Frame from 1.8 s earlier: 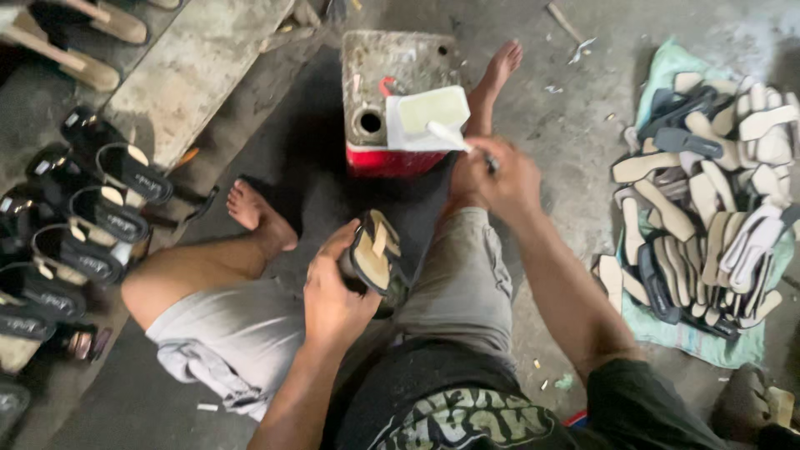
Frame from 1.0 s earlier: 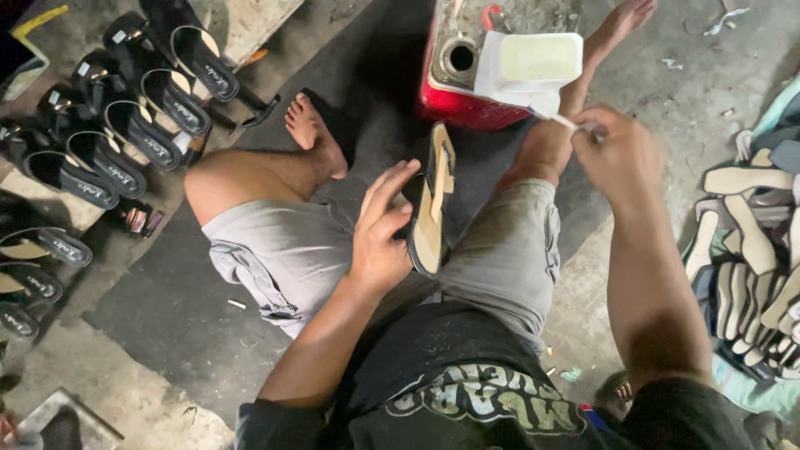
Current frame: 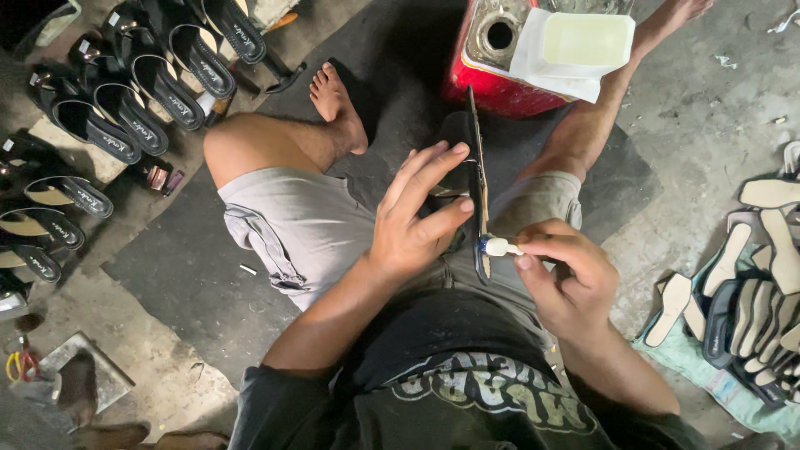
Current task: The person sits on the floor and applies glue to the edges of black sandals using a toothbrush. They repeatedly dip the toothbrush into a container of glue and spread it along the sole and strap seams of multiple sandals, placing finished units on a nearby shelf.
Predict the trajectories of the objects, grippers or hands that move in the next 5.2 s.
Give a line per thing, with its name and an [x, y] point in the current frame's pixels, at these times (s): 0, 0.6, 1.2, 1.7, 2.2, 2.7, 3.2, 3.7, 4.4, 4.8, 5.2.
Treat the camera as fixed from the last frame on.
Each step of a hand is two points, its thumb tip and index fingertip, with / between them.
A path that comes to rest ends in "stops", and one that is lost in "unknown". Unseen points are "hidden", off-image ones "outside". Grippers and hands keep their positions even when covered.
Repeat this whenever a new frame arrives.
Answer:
white toothbrush with blue bristles: [518, 251] [526, 243] [566, 172] [551, 191] [538, 213] [536, 230] [507, 244] [592, 63] [524, 235] [515, 239] [515, 277]
black sandal with tan underside: [478, 190] [486, 206] [502, 239] [484, 251] [475, 249] [474, 236] [456, 215] [458, 231] [465, 212] [469, 210] [463, 199]
left hand: [468, 203]/[464, 199] [481, 219]/[481, 191] [487, 261]/[503, 180] [478, 253]/[489, 160] [471, 241]/[481, 150] [459, 225]/[459, 136] [434, 187]/[440, 131] [440, 205]/[448, 195] [451, 209]/[459, 207] [457, 219]/[463, 215] [450, 208]/[458, 203]
right hand: [520, 254]/[526, 245] [527, 246]/[536, 237] [567, 184]/[577, 173] [555, 193]/[563, 185] [542, 209]/[552, 204] [533, 227]/[541, 223] [528, 242]/[528, 232] [609, 75]/[604, 62] [532, 242]/[532, 230] [523, 243]/[526, 232] [522, 271]/[524, 262]

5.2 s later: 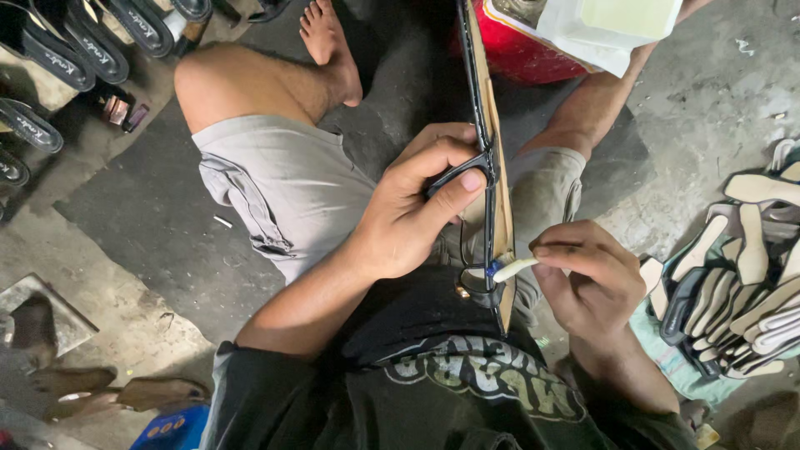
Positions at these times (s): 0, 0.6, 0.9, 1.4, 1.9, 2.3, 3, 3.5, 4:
white toothbrush with blue bristles: [528, 262] [532, 280] [525, 242] [554, 112] [644, 109] [661, 78] [650, 116] [620, 84] [686, 32]
black sandal with tan underside: [490, 172] [485, 169] [498, 173] [475, 175] [517, 181] [533, 120] [525, 150] [504, 128] [542, 42]
black sandal with tan underside: [191, 5] [191, 5] [191, 5] [191, 5] [191, 5] [191, 5] outside outside outside
left hand: [474, 182]/[482, 177] [466, 169]/[478, 171] [473, 184]/[481, 186] [485, 217]/[472, 135] [507, 245]/[461, 134] [483, 196]/[493, 97] outside outside [496, 104]/outside
right hand: [535, 256]/[542, 248] [544, 271]/[547, 262] [538, 243]/[540, 231] [554, 175]/[505, 162] [614, 148]/[582, 138] [617, 99]/[604, 72] [608, 137]/[608, 126] [572, 103]/[589, 115] [618, 45]/[636, 19]

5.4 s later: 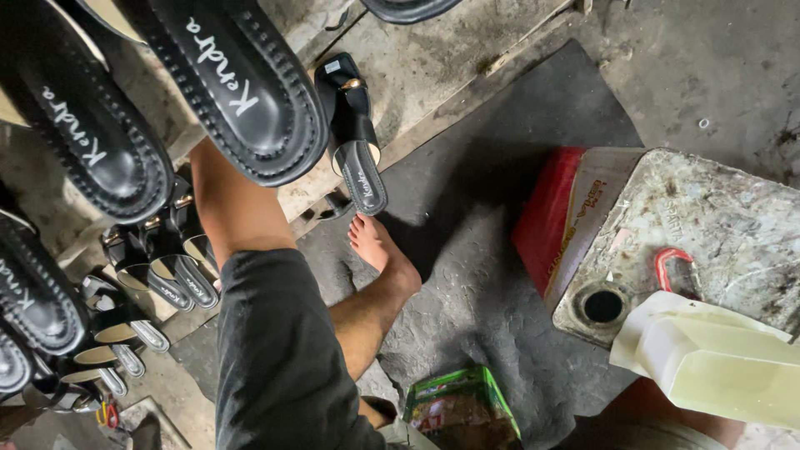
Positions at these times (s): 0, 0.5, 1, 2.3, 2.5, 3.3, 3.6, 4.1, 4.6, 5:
white toothbrush with blue bristles: hidden hidden hidden [734, 427] [767, 396] outside outside outside outside outside
black sandal with tan underside: [351, 131] [351, 131] [351, 131] outside outside outside outside outside outside outside
left hand: [236, 51]/[162, 64] [252, 48]/[180, 50] [345, 106]/[271, 43] outside outside outside outside outside outside outside

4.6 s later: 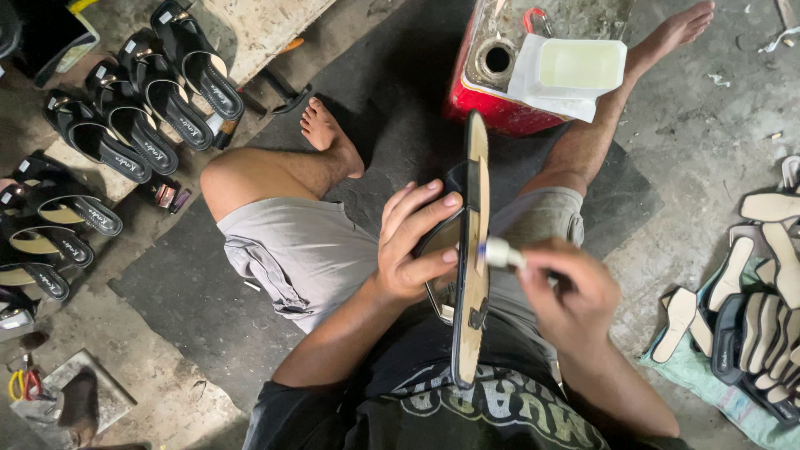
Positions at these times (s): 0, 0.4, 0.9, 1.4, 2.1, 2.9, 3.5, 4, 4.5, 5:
white toothbrush with blue bristles: [519, 259] [533, 253] [609, 98] [521, 252] [516, 269] [527, 269] [541, 256] [604, 88] [617, 133] [533, 228]
black sandal with tan underside: [470, 250] [467, 239] [454, 231] [467, 241] [484, 234] [493, 257] [497, 275] [469, 263] [477, 266] [498, 247]
left hand: [471, 264]/[451, 251] [477, 240]/[446, 226] [477, 230]/[446, 193] [480, 240]/[449, 220] [488, 230]/[471, 209] [495, 252]/[482, 204] [494, 289]/[499, 222] [437, 248]/[461, 210] [451, 254]/[467, 215] [492, 304]/[494, 242]
right hand: [519, 269]/[519, 255] [540, 252]/[547, 246] [620, 109]/[619, 95] [530, 265]/[528, 247] [520, 279]/[525, 264] [525, 276]/[538, 265] [549, 263]/[550, 249] [616, 100]/[614, 88] [626, 150]/[624, 135] [535, 243]/[541, 228]

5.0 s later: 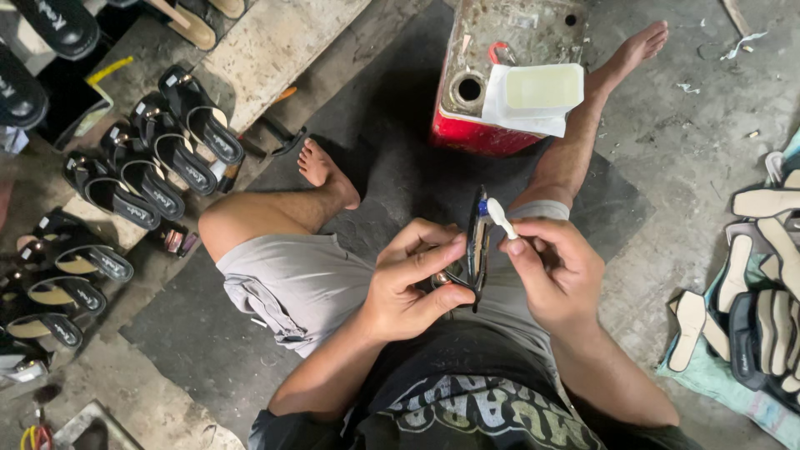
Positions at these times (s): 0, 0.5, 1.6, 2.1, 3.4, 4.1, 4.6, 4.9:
white toothbrush with blue bristles: [509, 230] [521, 234] [509, 272] [514, 253] [497, 239] [531, 236] [578, 102] [582, 92]
black sandal with tan underside: [475, 250] [480, 274] [464, 296] [463, 291] [457, 277] [424, 165] [425, 214] [424, 212]
left hand: [472, 304]/[465, 244] [468, 303]/[470, 236] [442, 249]/[444, 192] [444, 251]/[446, 193] [406, 246]/[410, 196] [391, 228]/[451, 187] [401, 217]/[444, 221] [401, 217]/[442, 229]
right hand: [512, 244]/[516, 229] [523, 240]/[534, 232] [518, 258]/[528, 256] [526, 249]/[533, 245] [518, 239]/[523, 231] [483, 263]/[481, 242] [587, 109]/[585, 98] [596, 109]/[591, 99]

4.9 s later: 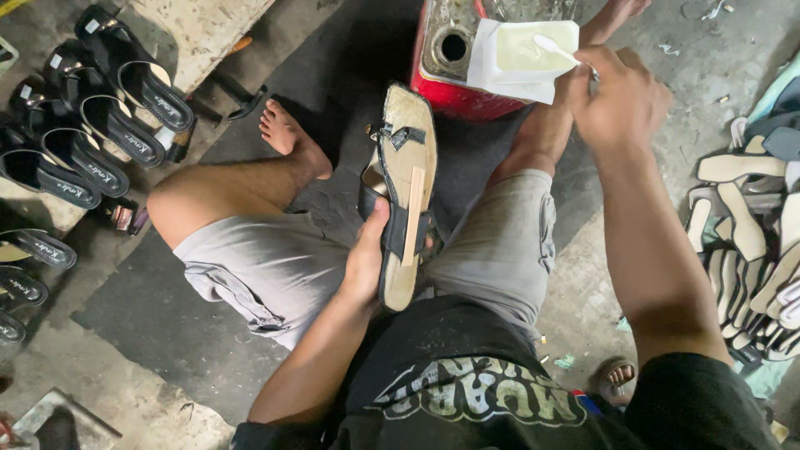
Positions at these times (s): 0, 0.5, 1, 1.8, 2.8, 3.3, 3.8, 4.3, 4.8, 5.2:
white toothbrush with blue bristles: [571, 58] [497, 206] [496, 214] [492, 229] [469, 261] [472, 263] [509, 289] [552, 144] [562, 67] [517, 188]
black sandal with tan underside: [402, 196] [459, 212] [452, 196] [447, 183] [368, 173] [372, 168] [412, 164] [453, 189] [420, 201] [418, 187]
left hand: [378, 203]/[423, 213] [427, 230]/[457, 248] [423, 227]/[451, 257] [423, 229]/[453, 188] [364, 227]/[368, 170] [364, 220]/[372, 161] [402, 185]/[443, 175] [455, 216]/[426, 166] [436, 226]/[383, 179] [422, 231]/[414, 236]
right hand: [586, 77]/[580, 66] [513, 212]/[516, 199] [507, 213]/[512, 208] [499, 229]/[505, 224] [484, 264]/[480, 255] [483, 262]/[484, 256] [470, 243]/[496, 235] [549, 174]/[552, 156] [571, 80]/[571, 66] [527, 206]/[521, 189]

